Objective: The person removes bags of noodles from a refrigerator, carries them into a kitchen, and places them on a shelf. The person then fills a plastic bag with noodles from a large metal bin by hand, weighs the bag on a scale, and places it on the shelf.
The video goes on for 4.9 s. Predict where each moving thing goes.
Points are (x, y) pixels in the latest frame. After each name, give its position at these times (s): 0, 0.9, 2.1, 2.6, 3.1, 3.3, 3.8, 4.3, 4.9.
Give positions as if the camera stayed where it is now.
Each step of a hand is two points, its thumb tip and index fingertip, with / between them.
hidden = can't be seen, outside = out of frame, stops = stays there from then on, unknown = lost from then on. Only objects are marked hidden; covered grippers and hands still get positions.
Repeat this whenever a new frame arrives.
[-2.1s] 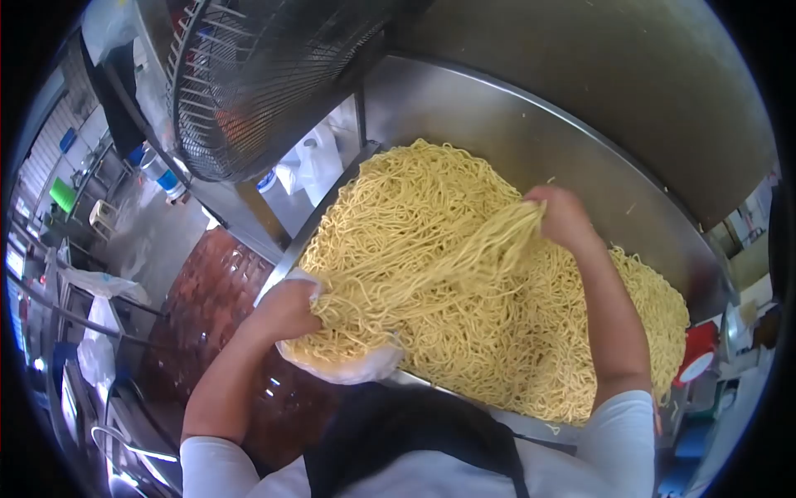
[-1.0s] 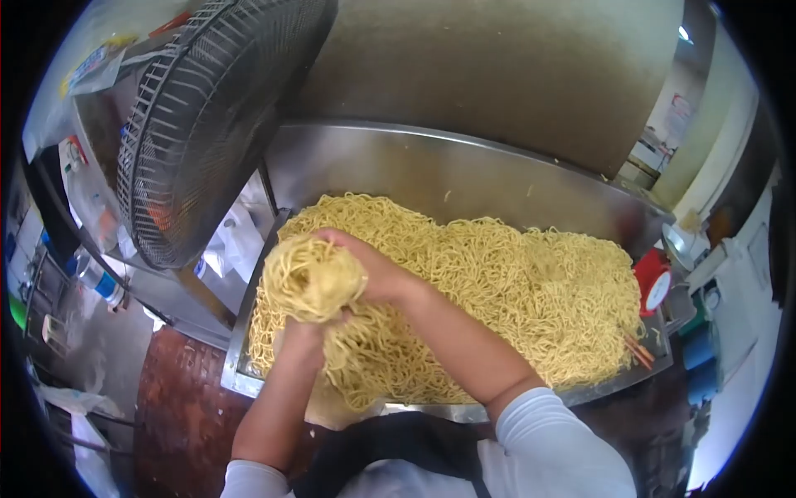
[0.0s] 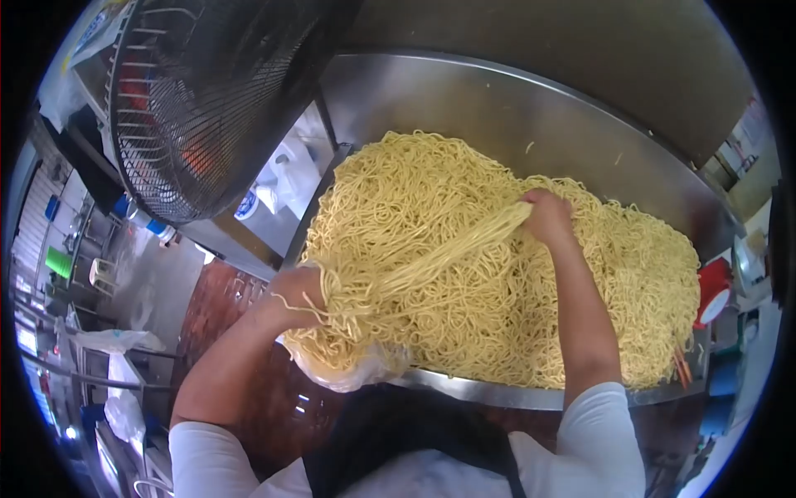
clear plastic bag of noodles: (346, 355) (332, 366) (350, 349) (343, 347) (333, 343) (325, 340) (344, 357) (337, 340) (307, 334)
left hand: (329, 303)/(326, 289) (306, 237)/(311, 205) (383, 293)/(384, 287) (322, 346)/(316, 341) (289, 351)/(284, 333) (296, 348)/(293, 318) (330, 268)/(329, 264) (298, 353)/(295, 335) (232, 293)/(262, 275)
right hand: (522, 217)/(523, 196) (318, 335)/(306, 320) (461, 169)/(457, 166) (464, 206)/(472, 197) (347, 333)/(354, 313) (344, 319)/(358, 303) (336, 277)/(339, 269) (387, 270)/(410, 277) (363, 331)/(375, 315)

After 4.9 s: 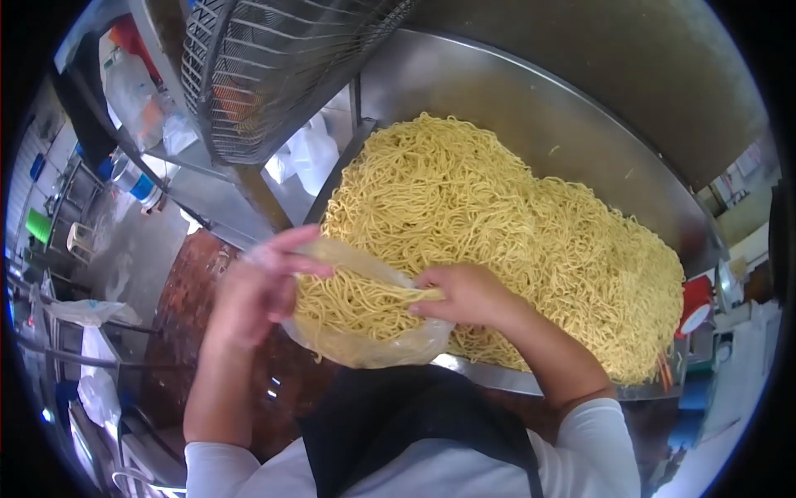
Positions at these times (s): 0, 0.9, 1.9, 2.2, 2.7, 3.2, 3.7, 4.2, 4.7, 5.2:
clear plastic bag of noodles: (364, 311) (368, 320) (367, 309) (358, 295) (560, 421) (706, 372) (753, 327) (747, 300) (744, 303) (738, 299)
left hand: (290, 257)/(322, 239) (318, 292)/(296, 295) (254, 224)/(312, 214) (431, 370)/(441, 341) unknown
right hand: (416, 310)/(423, 294) (483, 221)/(498, 239) (436, 349)/(458, 330) (439, 375)/(449, 356) (626, 457)/(624, 455) (662, 440)/(660, 438) (685, 411)/(683, 410) (703, 392)/(701, 391) stops

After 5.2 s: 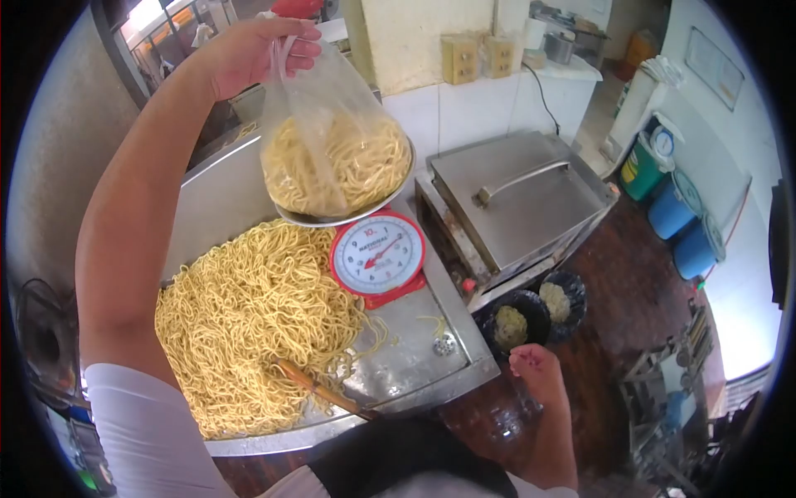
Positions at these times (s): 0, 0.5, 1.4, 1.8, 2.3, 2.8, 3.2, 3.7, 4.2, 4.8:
clear plastic bag of noodles: (336, 156) (324, 160) (213, 203) (213, 203) (213, 203) (213, 203) (213, 203) (213, 203) (213, 203) hidden
small handful of yellow noodles: hidden hidden (105, 377) (90, 367) (48, 348) (51, 353) (56, 356) (58, 360) (81, 367) (38, 323)
left hand: (304, 15)/(319, 34) (253, 69)/(246, 72) (105, 378)/(101, 373) (76, 350)/(79, 353) (32, 335)/(36, 332) unknown
right hand: (513, 358)/(514, 353) (487, 363)/(487, 357) (242, 398)/(246, 396) (159, 393)/(162, 387) (53, 361)/(53, 347) (123, 392)/(129, 393) (118, 394)/(119, 376) (82, 379)/(84, 363) (71, 358)/(75, 360) unknown

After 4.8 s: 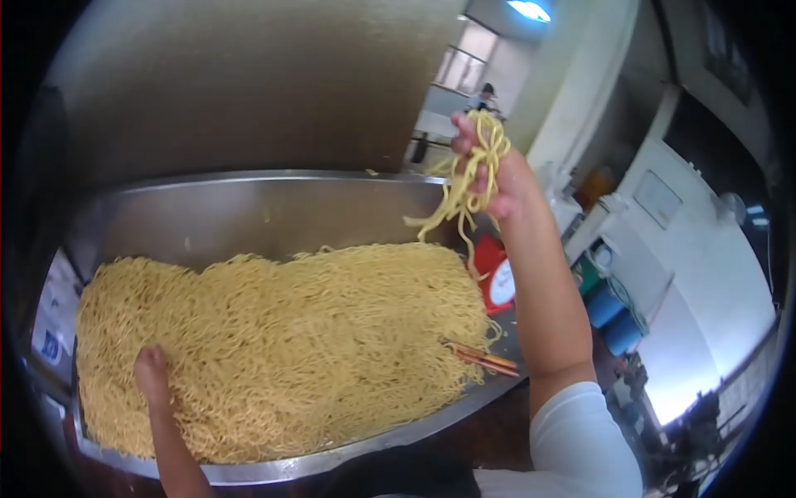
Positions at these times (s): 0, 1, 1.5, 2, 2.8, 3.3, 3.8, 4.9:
clear plastic bag of noodles: hidden (541, 225) (533, 220) (530, 219) (526, 220) (528, 220) (524, 220) (517, 220)
small handful of yellow noodles: (473, 168) (625, 191) (610, 165) (577, 174) hidden hidden hidden hidden
left hand: (155, 344)/(153, 362) (571, 203)/(561, 189) (556, 228)/(554, 216) (549, 178)/(536, 169) (545, 170)/(530, 159) (536, 178)/(524, 167) (523, 206)/(531, 193) (220, 190)/(211, 185)
right hand: (463, 117)/(468, 130) (642, 161)/(632, 158) (621, 144)/(616, 145) (583, 156)/(575, 156) (552, 182)/(547, 180) (570, 193)/(567, 189) (543, 189)/(539, 188) (563, 203)/(567, 199)

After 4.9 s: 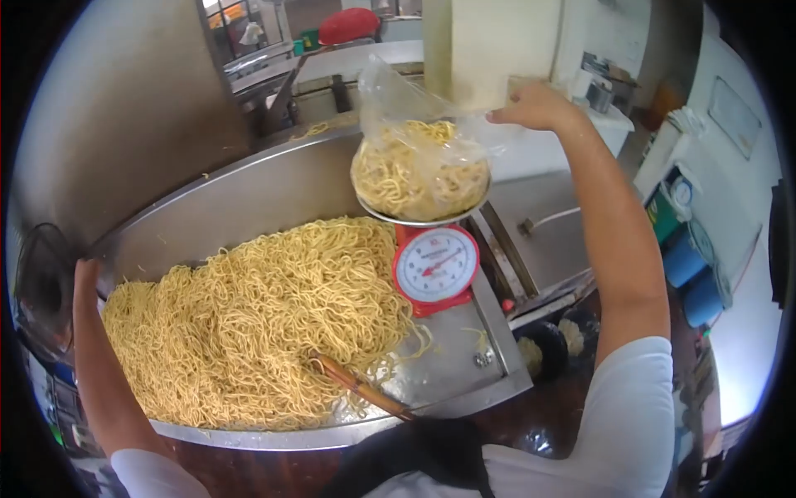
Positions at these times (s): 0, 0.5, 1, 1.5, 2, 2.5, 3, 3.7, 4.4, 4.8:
clear plastic bag of noodles: (419, 166) (419, 164) (419, 160) (399, 136) (217, 431) (225, 450) (234, 433) (244, 426) (243, 434) (232, 432)
left hand: (97, 255)/(95, 252) (234, 209)/(227, 181) (261, 425)/(262, 406) (233, 449)/(230, 425) (234, 415)/(213, 387) (208, 405)/(215, 400) (214, 418)/(203, 403) (218, 393)/(222, 387) (238, 411)/(224, 391) (242, 408)/(229, 387)
right hand: (496, 112)/(515, 100) (432, 72)/(432, 95) (410, 54)/(409, 62) outside (171, 385)/(171, 385) (199, 439)/(183, 411) (233, 417)/(230, 408) (227, 403)/(221, 397) (212, 385)/(218, 393) (242, 448)/(245, 437)

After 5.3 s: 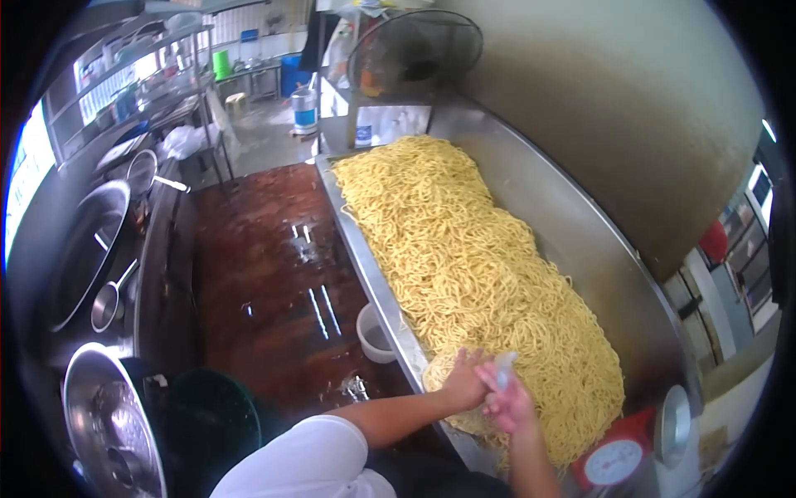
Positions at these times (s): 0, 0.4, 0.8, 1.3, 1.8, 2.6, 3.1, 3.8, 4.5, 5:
clear plastic bag of noodles: (460, 388) (459, 388) (466, 388) (474, 399) (472, 402) (477, 398) (483, 395) (476, 396) stops
left hand: (494, 386)/(499, 364) (493, 385)/(497, 367) (495, 396)/(503, 382) (499, 390)/(491, 382) (496, 390)/(491, 384) (492, 385)/(513, 375) (489, 387)/(484, 387) (493, 392)/(480, 398) (496, 383)/(483, 391) (490, 399)/(499, 390)
right hand: (513, 368)/(490, 372) (501, 382)/(486, 384) (502, 386)/(495, 394) (499, 396)/(499, 390) (500, 407)/(503, 410) (498, 378)/(500, 368) (494, 392)/(503, 386) (490, 393)/(491, 396) (492, 394)/(489, 390) (497, 399)/(492, 399)

